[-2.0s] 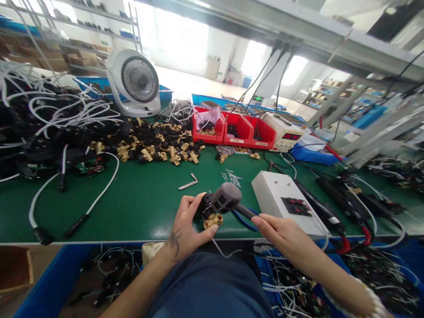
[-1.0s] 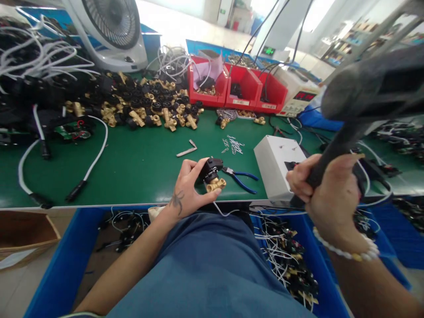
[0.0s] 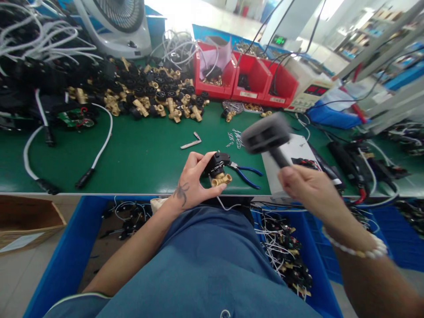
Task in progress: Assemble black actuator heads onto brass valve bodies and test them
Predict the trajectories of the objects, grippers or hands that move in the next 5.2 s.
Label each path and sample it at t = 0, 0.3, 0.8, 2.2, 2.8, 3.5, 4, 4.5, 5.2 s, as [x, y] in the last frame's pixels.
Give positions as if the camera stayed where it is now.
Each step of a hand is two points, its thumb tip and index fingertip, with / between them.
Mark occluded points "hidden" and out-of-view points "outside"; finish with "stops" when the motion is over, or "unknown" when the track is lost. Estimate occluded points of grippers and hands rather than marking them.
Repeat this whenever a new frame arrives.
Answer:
gray rubber mallet with black handle: [270, 141] [244, 159] [319, 120] [256, 152] [350, 106] [356, 98] [287, 138] [227, 132] [238, 129]
left hand: [223, 183]/[216, 152] [223, 184]/[217, 152] [224, 185]/[219, 153] [223, 185]/[219, 154] [224, 186]/[220, 155] stops
right hand: [276, 167]/[283, 188] [261, 181]/[278, 196] [302, 156]/[294, 183] [272, 179]/[289, 189] [307, 163]/[305, 180] [319, 155]/[312, 177] [278, 174]/[290, 190] [230, 170]/[232, 170] [244, 160]/[247, 163]

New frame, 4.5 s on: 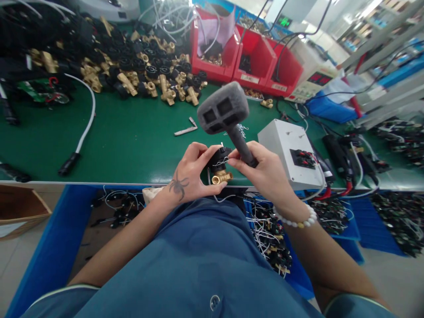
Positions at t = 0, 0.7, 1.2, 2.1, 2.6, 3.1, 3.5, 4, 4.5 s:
gray rubber mallet with black handle: [227, 117] [241, 114] [320, 121] [407, 83] [244, 158] [302, 127] [280, 139] [391, 90] [247, 160]
right hand: [229, 160]/[231, 160] [245, 150]/[247, 153] [310, 151]/[297, 178] [392, 122]/[328, 167] [278, 164]/[286, 188] [294, 155]/[292, 189] [287, 158]/[289, 188] [326, 140]/[303, 179] [281, 166]/[284, 194]

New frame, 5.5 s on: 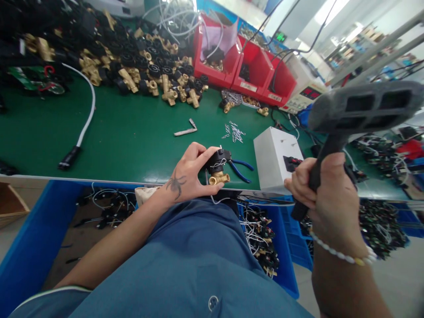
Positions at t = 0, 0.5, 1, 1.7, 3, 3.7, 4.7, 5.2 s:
gray rubber mallet with black handle: [352, 122] [244, 164] [279, 141] [262, 135] [330, 129] [281, 152] [253, 163] [294, 147]
brass valve with black actuator head: [217, 167] [215, 168] [220, 167] [228, 167] [221, 167] stops
left hand: [220, 182]/[221, 150] [219, 182]/[219, 150] [221, 182]/[221, 149] [230, 180]/[231, 150] [223, 179]/[221, 149] stops
right hand: [300, 158]/[286, 188] [263, 177]/[272, 200] [253, 173]/[261, 187] [235, 163]/[238, 164] [311, 152]/[293, 172] [275, 166]/[278, 184] [270, 168]/[278, 185] [277, 164]/[280, 182]

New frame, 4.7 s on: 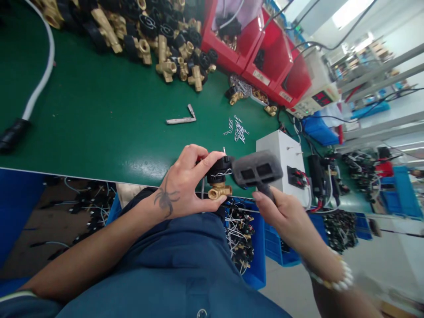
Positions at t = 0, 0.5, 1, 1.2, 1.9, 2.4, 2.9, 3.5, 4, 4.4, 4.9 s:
gray rubber mallet with black handle: [259, 175] [317, 165] [374, 162] [355, 164] [302, 165] [349, 150] [238, 150] [382, 154] [386, 161] [395, 154] [259, 167]
left hand: [219, 189]/[224, 153] [221, 189]/[225, 153] [220, 190]/[226, 154] [221, 189]/[227, 153] [220, 190]/[225, 154] [221, 191]/[228, 155] [222, 193]/[225, 163] [222, 189]/[223, 152] [220, 188]/[216, 169] [219, 189]/[219, 169] [217, 187]/[214, 166]
right hand: [282, 187]/[284, 206] [291, 183]/[287, 202] [309, 185]/[296, 204] [299, 183]/[290, 203] [282, 186]/[285, 207] [260, 176]/[260, 176] [229, 174]/[237, 175] [329, 172]/[305, 180] [346, 182]/[308, 175] [389, 174]/[313, 188] [287, 176]/[272, 201]

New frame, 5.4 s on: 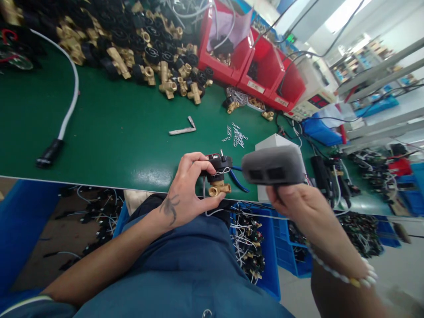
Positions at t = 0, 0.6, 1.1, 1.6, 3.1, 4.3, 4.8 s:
gray rubber mallet with black handle: [274, 170] [245, 152] [234, 169] [266, 177] [298, 163] [358, 142] [245, 168]
right hand: [272, 179]/[270, 204] [232, 175]/[237, 176] [230, 179]/[232, 176] [265, 188]/[268, 202] [287, 171]/[276, 197] [326, 156]/[286, 184] [250, 176]/[262, 197]

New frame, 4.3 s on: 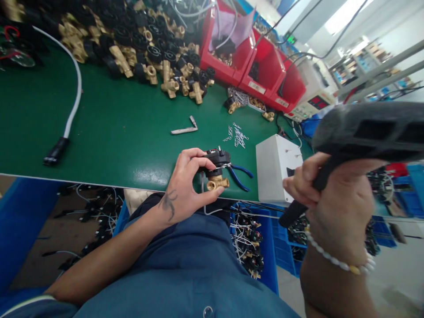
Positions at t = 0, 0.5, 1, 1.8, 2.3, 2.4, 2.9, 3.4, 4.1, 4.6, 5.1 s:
gray rubber mallet with black handle: [361, 143] [248, 168] [352, 141] [247, 156] [320, 147] [302, 150] [320, 144] [252, 167] [326, 144] [252, 160] [356, 125]
left hand: [217, 186]/[214, 169] [217, 187]/[212, 169] [217, 187]/[214, 170] [221, 191]/[218, 160] [219, 188]/[217, 165] [218, 188]/[216, 165] [217, 187]/[215, 169] [217, 186]/[214, 169] [218, 185]/[213, 168] [218, 187]/[212, 168] [218, 190]/[212, 152]
right hand: [329, 156]/[289, 184] [254, 176]/[264, 197] [310, 153]/[290, 184] [226, 172]/[228, 169] [273, 158]/[264, 165] [277, 166]/[269, 168] [289, 163]/[272, 170] [263, 173]/[270, 186] [296, 157]/[285, 170] [248, 172]/[263, 185] [334, 145]/[299, 166]

